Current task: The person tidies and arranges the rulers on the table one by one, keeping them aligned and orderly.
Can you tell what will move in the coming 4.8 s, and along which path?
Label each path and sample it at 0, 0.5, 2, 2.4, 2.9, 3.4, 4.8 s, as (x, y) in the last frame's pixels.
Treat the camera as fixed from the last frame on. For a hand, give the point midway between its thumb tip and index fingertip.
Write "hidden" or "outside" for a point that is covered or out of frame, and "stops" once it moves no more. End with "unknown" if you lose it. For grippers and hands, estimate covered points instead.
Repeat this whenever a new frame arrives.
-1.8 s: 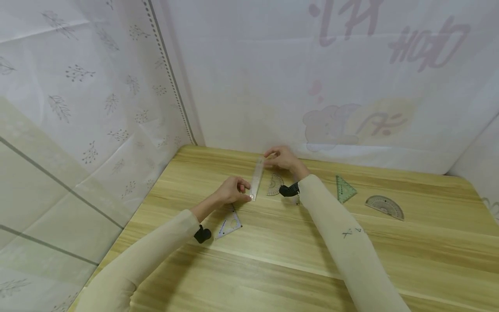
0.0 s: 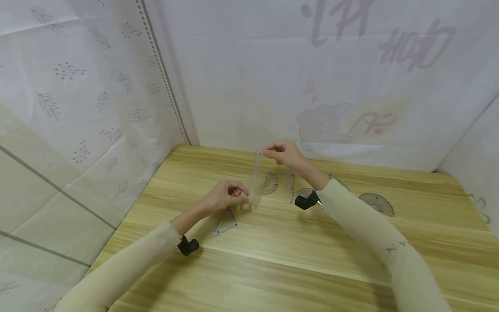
wide clear straight ruler: (255, 176) (260, 181) (256, 207) (256, 212) (256, 216) (259, 218) (267, 226)
left hand: (241, 200) (245, 208) (240, 236) (239, 241) (240, 245) (243, 247) (253, 253)
right hand: (257, 152) (262, 159) (261, 184) (260, 189) (259, 194) (261, 197) (269, 203)

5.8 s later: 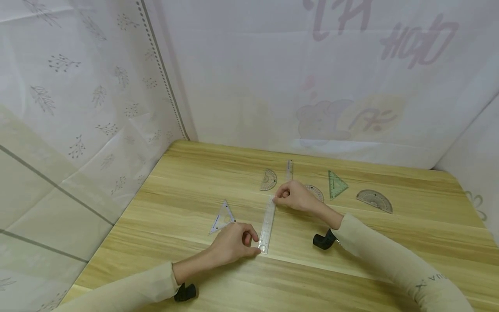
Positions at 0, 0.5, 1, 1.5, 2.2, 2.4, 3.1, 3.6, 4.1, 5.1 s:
left hand: (252, 249) (251, 244) (250, 233) (251, 216) (246, 196) (245, 192) (248, 190) (249, 188) (252, 188) (255, 188)
right hand: (268, 202) (267, 200) (271, 203) (275, 199) (279, 194) (279, 189) (277, 177) (274, 174) (270, 173) (264, 174)

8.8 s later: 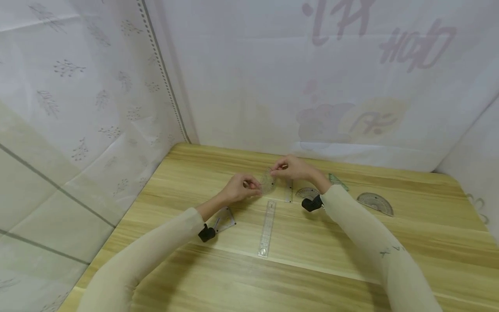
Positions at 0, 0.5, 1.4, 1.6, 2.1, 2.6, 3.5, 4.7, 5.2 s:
small clear protractor: (267, 182) (267, 180) (276, 192) (278, 195) (283, 201) (289, 206) (301, 221) (306, 231) (308, 234)
left hand: (254, 192) (254, 194) (263, 209) (265, 212) (271, 217) (276, 221) (290, 237) (293, 248) (293, 250)
right hand: (265, 175) (263, 173) (273, 188) (275, 189) (282, 194) (288, 198) (299, 212) (302, 224) (304, 226)

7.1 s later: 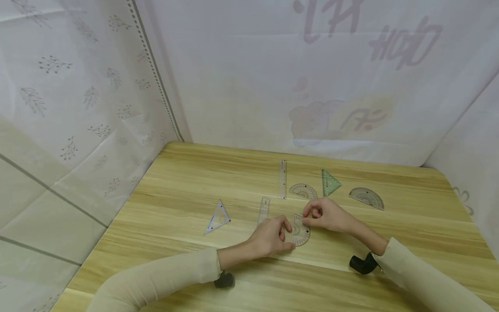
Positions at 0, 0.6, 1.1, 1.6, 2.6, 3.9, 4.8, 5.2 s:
left hand: (287, 241) (285, 236) (280, 223) (276, 211) (270, 201) (267, 189) (271, 188) (272, 188)
right hand: (298, 221) (300, 220) (304, 214) (298, 204) (296, 192) (292, 172) (286, 166) (285, 165)

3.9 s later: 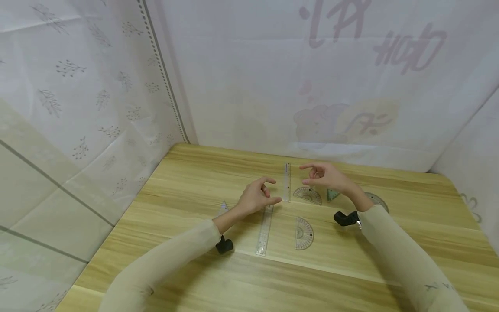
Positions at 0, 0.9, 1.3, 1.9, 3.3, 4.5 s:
right hand: (297, 175) (291, 169) (290, 168) (287, 168) stops

